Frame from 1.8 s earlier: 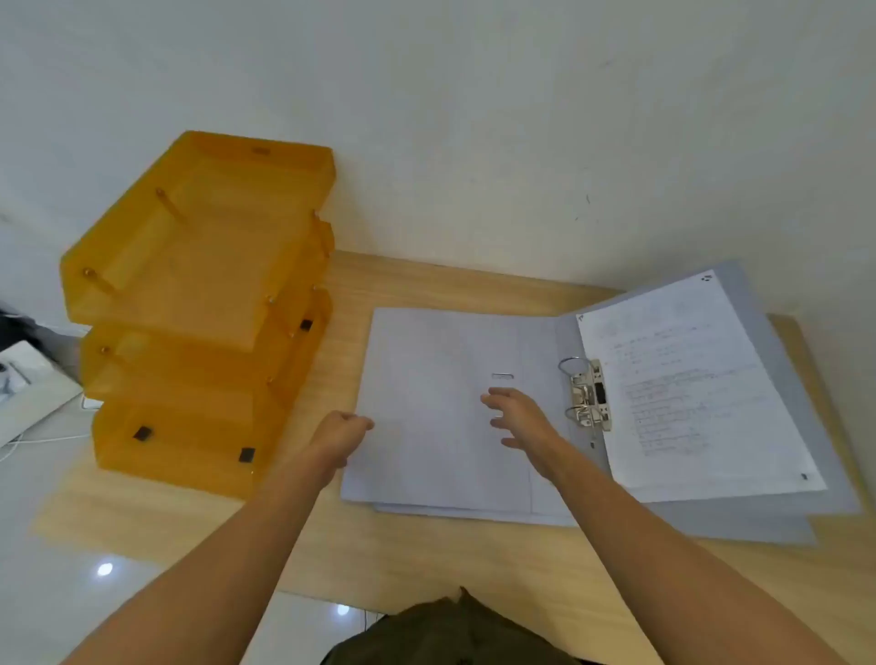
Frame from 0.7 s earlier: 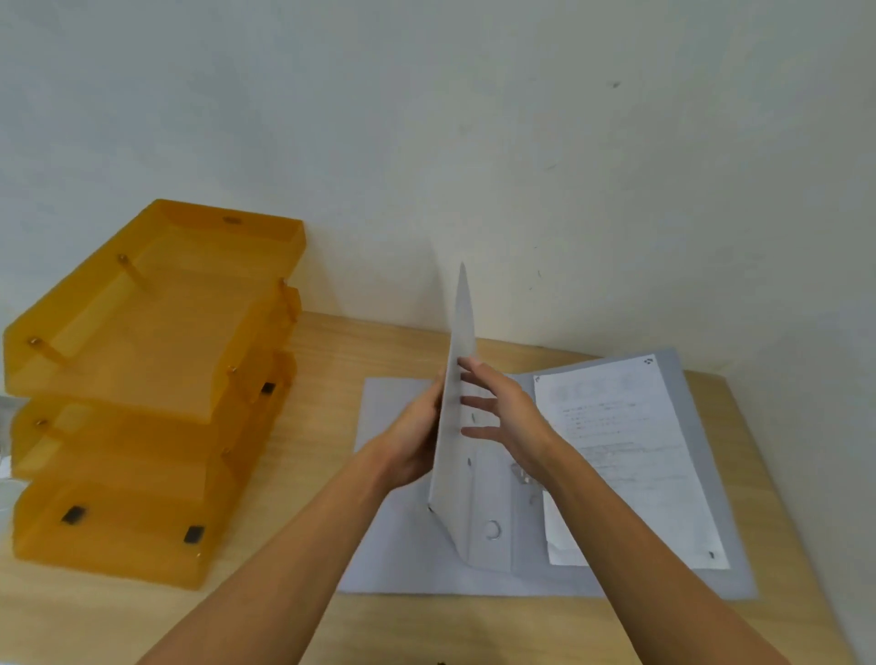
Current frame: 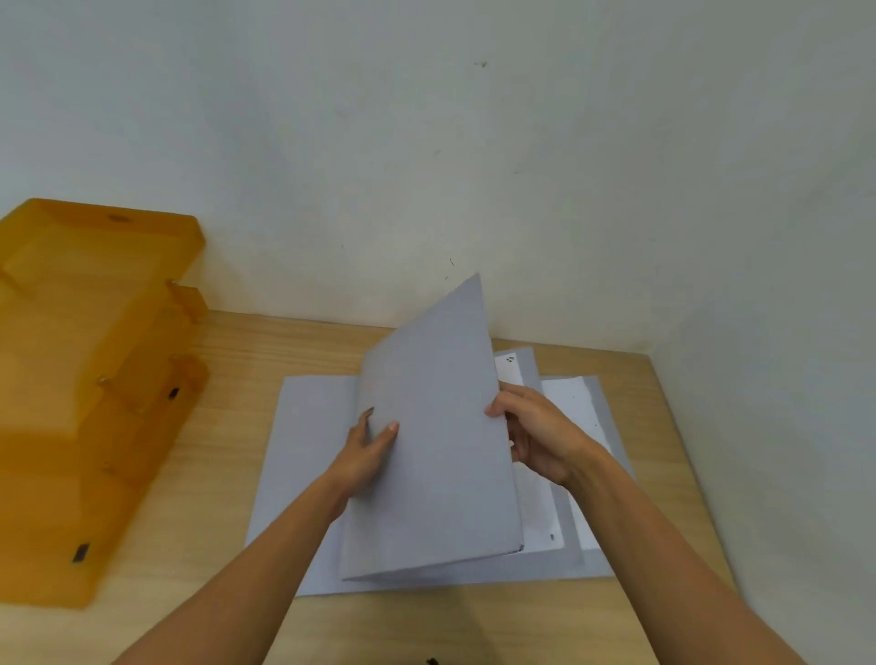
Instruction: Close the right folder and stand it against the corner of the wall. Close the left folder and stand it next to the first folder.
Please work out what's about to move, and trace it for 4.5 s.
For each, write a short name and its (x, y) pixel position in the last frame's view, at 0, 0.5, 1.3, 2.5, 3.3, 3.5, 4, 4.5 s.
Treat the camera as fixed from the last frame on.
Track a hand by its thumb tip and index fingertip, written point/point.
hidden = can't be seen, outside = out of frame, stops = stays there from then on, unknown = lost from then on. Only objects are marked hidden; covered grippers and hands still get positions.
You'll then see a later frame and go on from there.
grey lever arch binder with handwritten pages: (438, 450) (456, 462) (460, 451) (722, 384) (712, 383) (716, 368) (717, 368) (720, 376)
left hand: (394, 417)/(372, 404) (410, 469)/(392, 476) (381, 428)/(407, 445) (742, 473)/(719, 379) (757, 475)/(701, 398) (759, 460)/(702, 386) (735, 447)/(702, 396) (605, 441)/(601, 423)
right hand: (488, 416)/(461, 398) (524, 448)/(541, 437) (553, 427)/(546, 450) (715, 500)/(753, 432) (762, 476)/(745, 472) (757, 471)/(744, 457) (759, 497)/(762, 460) (641, 467)/(637, 434)

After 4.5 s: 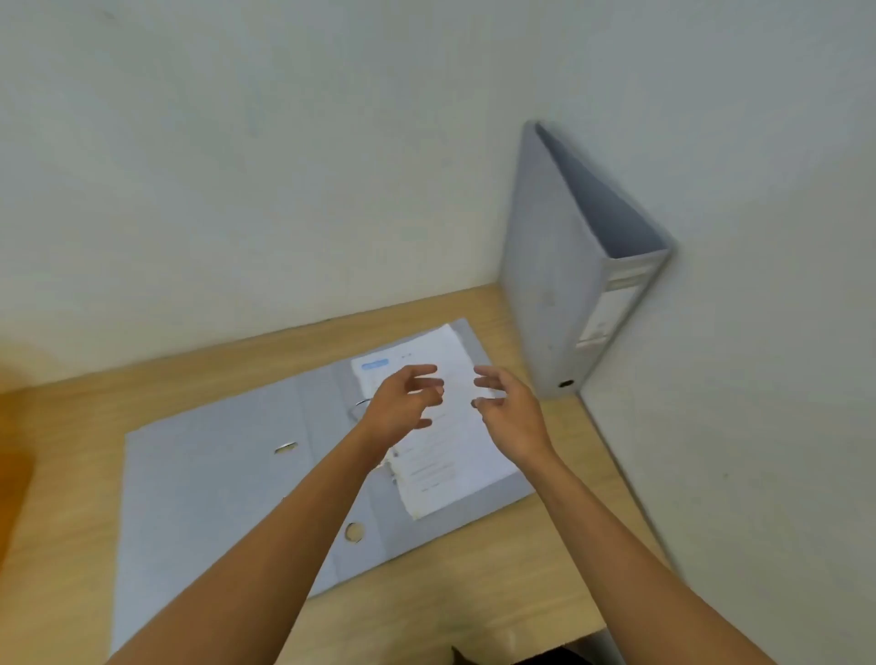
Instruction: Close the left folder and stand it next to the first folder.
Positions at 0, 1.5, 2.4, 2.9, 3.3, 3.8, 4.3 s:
grey lever arch binder with printed pages: (315, 466) (306, 453) (336, 422) (364, 426) (372, 434) (376, 443) (364, 412)
left hand: (439, 390)/(437, 371) (38, 522)/(62, 515) (261, 428)/(258, 416) (274, 471)/(288, 471) (298, 469)/(292, 463) (299, 443)/(316, 474) (304, 420)/(303, 426)
right hand: (482, 402)/(472, 370) (173, 497)/(192, 486) (273, 409)/(264, 399) (406, 416)/(411, 385) (422, 453)/(443, 404) (415, 469)/(447, 424) (339, 434)/(380, 381)

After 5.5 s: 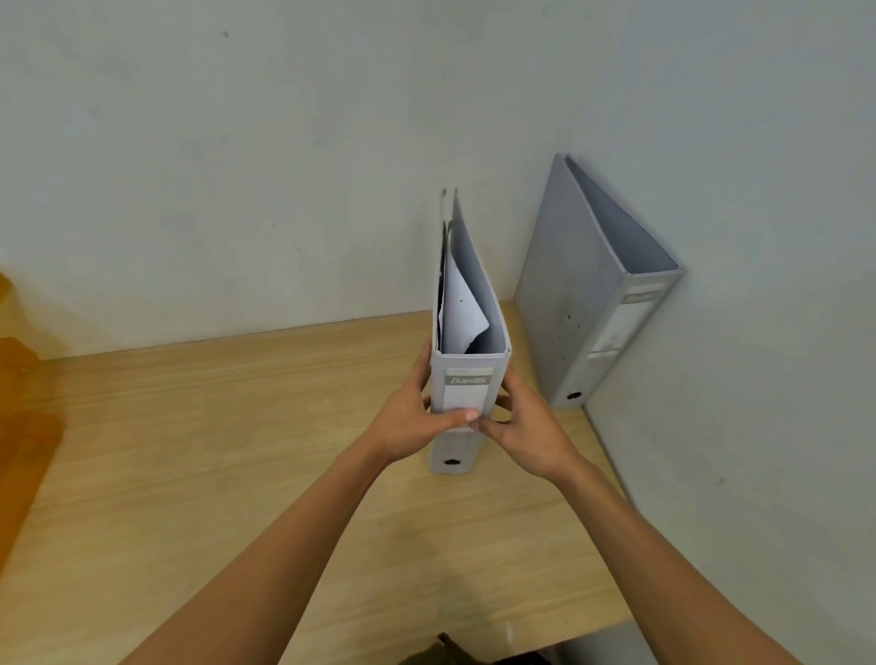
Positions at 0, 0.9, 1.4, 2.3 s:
grey lever arch binder with printed pages: (465, 346) (543, 287) (555, 283) (552, 284)
left hand: (478, 414)/(449, 351) (553, 366)/(504, 293) (557, 360)/(516, 292) (526, 364)/(514, 312)
right hand: (461, 414)/(474, 350) (585, 353)/(585, 324) (593, 353)/(596, 324) (564, 361)/(559, 342)

